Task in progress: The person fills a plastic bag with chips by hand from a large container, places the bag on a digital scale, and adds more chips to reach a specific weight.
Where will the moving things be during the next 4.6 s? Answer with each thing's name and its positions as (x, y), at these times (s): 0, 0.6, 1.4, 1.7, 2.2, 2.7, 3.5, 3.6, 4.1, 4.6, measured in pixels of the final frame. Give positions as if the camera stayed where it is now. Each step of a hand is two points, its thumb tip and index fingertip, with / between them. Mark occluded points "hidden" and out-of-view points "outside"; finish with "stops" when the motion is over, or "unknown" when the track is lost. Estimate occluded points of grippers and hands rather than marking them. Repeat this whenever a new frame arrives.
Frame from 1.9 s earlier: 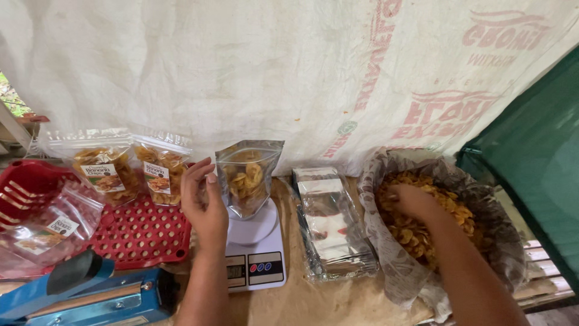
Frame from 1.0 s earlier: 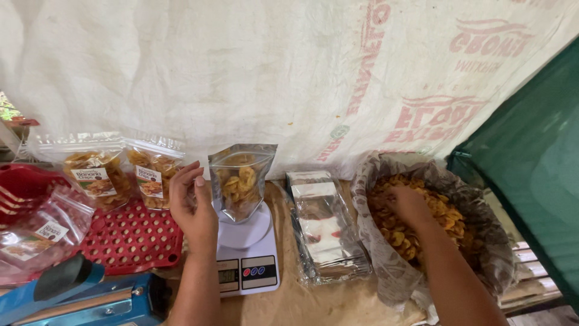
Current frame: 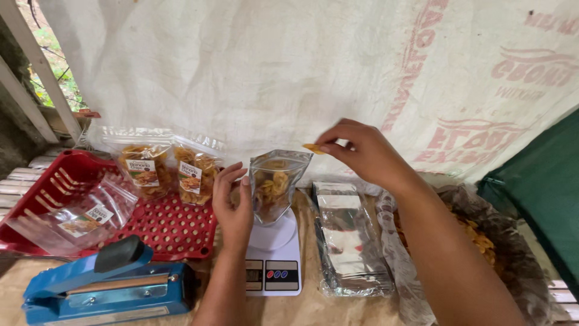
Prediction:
yellow banana chip: (313, 148) (273, 165) hidden hidden hidden hidden hidden hidden hidden hidden
yellow banana chip: hidden hidden (410, 207) (346, 151) hidden hidden hidden hidden hidden hidden
right hand: (325, 148)/(320, 143) (293, 144)/(284, 134) (408, 210)/(408, 206) (346, 157)/(342, 144) (381, 166)/(379, 149) (431, 243)/(458, 220) (452, 254)/(453, 238) (462, 252)/(459, 240) (445, 229)/(449, 229) (439, 218)/(441, 214)

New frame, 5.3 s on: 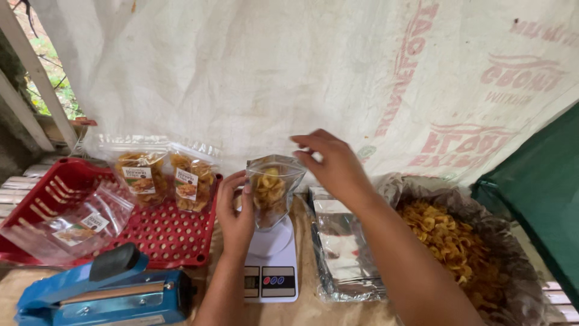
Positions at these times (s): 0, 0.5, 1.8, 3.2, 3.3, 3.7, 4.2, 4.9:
left hand: (248, 185)/(247, 179) (236, 182)/(227, 170) (246, 182)/(243, 173) stops
right hand: (299, 152)/(293, 139) (430, 235)/(430, 225) (429, 183)/(430, 177) (344, 151)/(343, 149) (379, 167)/(383, 166) (409, 235)/(412, 230) (433, 226)/(431, 219) (433, 223)/(429, 212)

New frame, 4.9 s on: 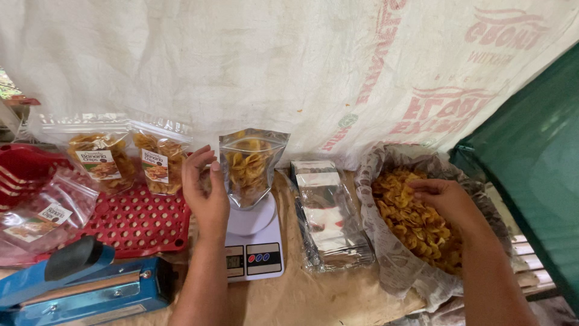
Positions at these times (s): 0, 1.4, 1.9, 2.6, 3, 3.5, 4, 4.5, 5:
yellow banana chip: hidden hidden hidden hidden hidden hidden (421, 189) (287, 132) (252, 131)
right hand: (415, 196)/(411, 184) (272, 132)/(251, 123) (281, 134)/(261, 126) (401, 185)/(402, 174) (428, 201)/(426, 194) (436, 191)/(428, 184) (413, 194)/(418, 194) (295, 130)/(296, 125) (251, 128)/(244, 122)

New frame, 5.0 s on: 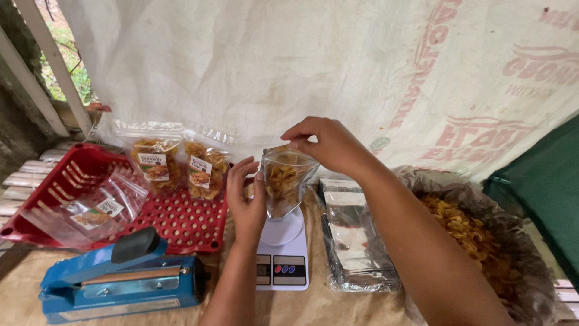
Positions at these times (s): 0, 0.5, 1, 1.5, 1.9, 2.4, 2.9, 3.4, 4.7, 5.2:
yellow banana chip: hidden hidden hidden (447, 209) (332, 130) (298, 156) (298, 156) (298, 156) hidden hidden
right hand: (293, 142)/(287, 136) (438, 190)/(446, 186) (440, 236)/(466, 219) (444, 209)/(445, 206) (344, 135)/(340, 121) (436, 154)/(434, 145) (456, 226)/(461, 222) (459, 211)/(459, 211) (440, 171)/(443, 168) (444, 237)/(466, 233)

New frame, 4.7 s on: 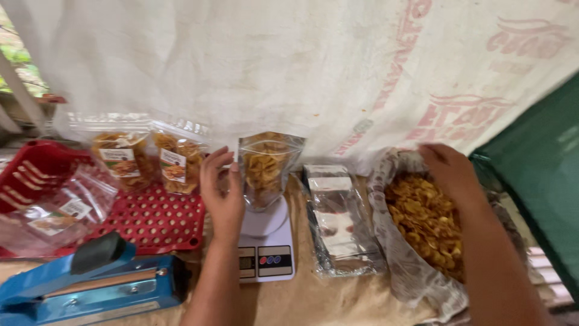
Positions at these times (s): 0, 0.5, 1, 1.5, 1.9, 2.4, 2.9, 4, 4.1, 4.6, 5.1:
yellow banana chip: hidden hidden hidden hidden (420, 186) (277, 138) (279, 148) stops
right hand: (425, 153)/(428, 150) (429, 219)/(450, 213) (453, 199)/(450, 193) (422, 197)/(426, 195) (428, 185)/(425, 183) (284, 130)/(273, 122) (417, 212)/(417, 199) (435, 202)/(431, 196) (435, 207)/(429, 200) (425, 207)/(423, 199) (413, 167)/(408, 164)

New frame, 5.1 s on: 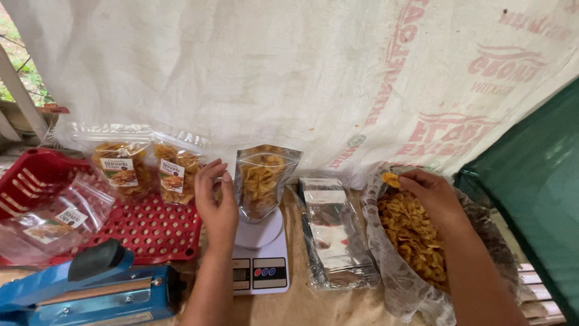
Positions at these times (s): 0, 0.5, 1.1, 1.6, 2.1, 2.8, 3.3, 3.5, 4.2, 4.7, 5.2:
yellow banana chip: (391, 179) (272, 149) hidden hidden hidden hidden hidden hidden hidden hidden hidden
yellow banana chip: hidden hidden hidden hidden hidden hidden (346, 159) (279, 146) hidden hidden hidden
right hand: (402, 181)/(398, 179) (283, 145)/(278, 139) (306, 148)/(302, 140) (422, 228)/(442, 225) (431, 214)/(429, 207) (419, 204)/(417, 200) (353, 158)/(350, 151) (282, 143)/(276, 135) (423, 227)/(437, 224) (433, 222)/(432, 217) (428, 218)/(418, 198)

